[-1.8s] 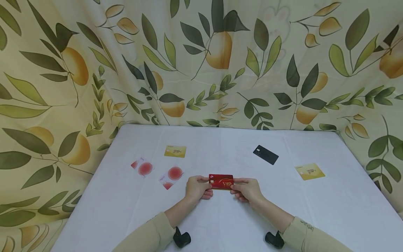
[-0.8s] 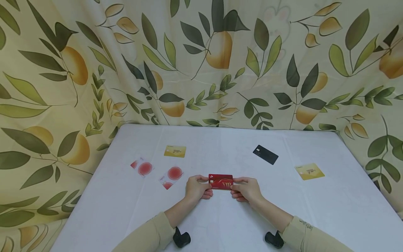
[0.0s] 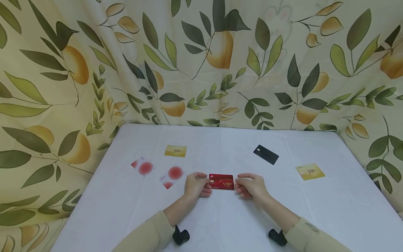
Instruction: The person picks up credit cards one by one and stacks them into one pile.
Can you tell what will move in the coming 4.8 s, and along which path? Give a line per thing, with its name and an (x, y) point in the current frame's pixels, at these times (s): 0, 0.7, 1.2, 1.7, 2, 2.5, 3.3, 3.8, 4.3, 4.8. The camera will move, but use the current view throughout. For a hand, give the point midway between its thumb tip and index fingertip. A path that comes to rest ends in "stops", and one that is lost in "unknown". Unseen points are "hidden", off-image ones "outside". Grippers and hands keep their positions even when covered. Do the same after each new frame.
red VIP card: (221, 182) (216, 174) stops
left hand: (216, 177) (234, 159) (247, 151) (255, 145) stops
right hand: (244, 177) (267, 166) (281, 163) (289, 158) (292, 157) (295, 156) unknown

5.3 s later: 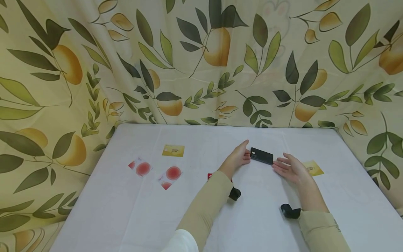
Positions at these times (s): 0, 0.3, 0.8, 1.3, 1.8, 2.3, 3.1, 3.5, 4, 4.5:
black chip card: (262, 156) (261, 157) (260, 160) (260, 160) (260, 159) (256, 159) (243, 161) (236, 164) (227, 169) (223, 175)
left hand: (257, 146) (256, 148) (256, 154) (256, 157) (256, 157) (252, 158) (239, 162) (232, 165) (224, 171) (220, 176)
right hand: (289, 155) (288, 154) (282, 158) (279, 161) (278, 162) (274, 163) (262, 164) (255, 167) (247, 172) (242, 178)

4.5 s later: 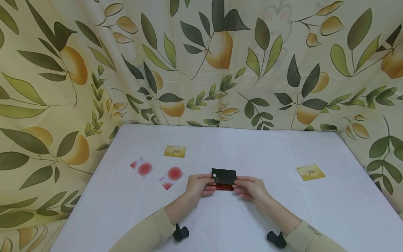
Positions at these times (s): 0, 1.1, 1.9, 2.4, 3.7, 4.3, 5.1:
left hand: (220, 178) (217, 182) (217, 183) (218, 184) (217, 184) (217, 183) (231, 179)
right hand: (243, 179) (239, 183) (239, 184) (239, 184) (239, 184) (239, 184) (265, 172)

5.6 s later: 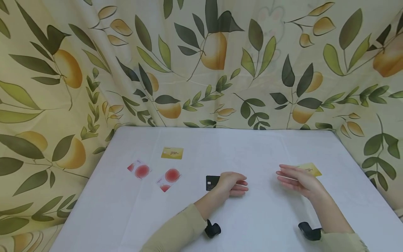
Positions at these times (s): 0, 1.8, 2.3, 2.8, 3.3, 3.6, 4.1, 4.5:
gold VIP card: (309, 169) (309, 169) (306, 170) (304, 170) (301, 171) (299, 172) (297, 173) (294, 173)
left hand: (252, 177) (294, 167) (296, 166) (294, 166) (291, 165) (288, 165) (284, 163) (282, 164)

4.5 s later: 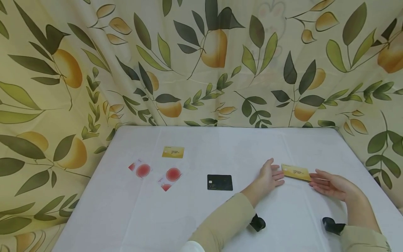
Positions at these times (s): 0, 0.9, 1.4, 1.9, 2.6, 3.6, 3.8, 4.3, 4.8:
gold VIP card: (296, 172) (286, 171) (279, 166) (273, 164) (259, 163) (238, 168) (235, 170) (228, 174) (222, 177)
left hand: (284, 163) (280, 166) (275, 164) (268, 162) (255, 162) (234, 168) (231, 170) (224, 175) (219, 178)
right hand: (319, 171) (308, 172) (299, 169) (292, 167) (278, 166) (258, 170) (255, 172) (247, 175) (242, 179)

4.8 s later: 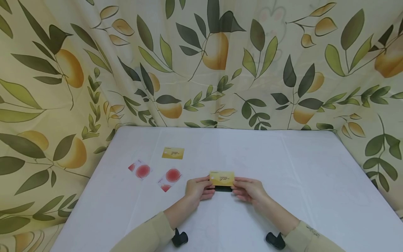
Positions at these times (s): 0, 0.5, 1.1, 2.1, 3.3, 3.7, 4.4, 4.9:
left hand: (219, 179) (217, 181) (216, 182) (216, 185) (216, 185) (216, 185) (193, 176) (166, 177)
right hand: (241, 180) (239, 182) (238, 182) (237, 184) (237, 185) (238, 184) (234, 172) (213, 164)

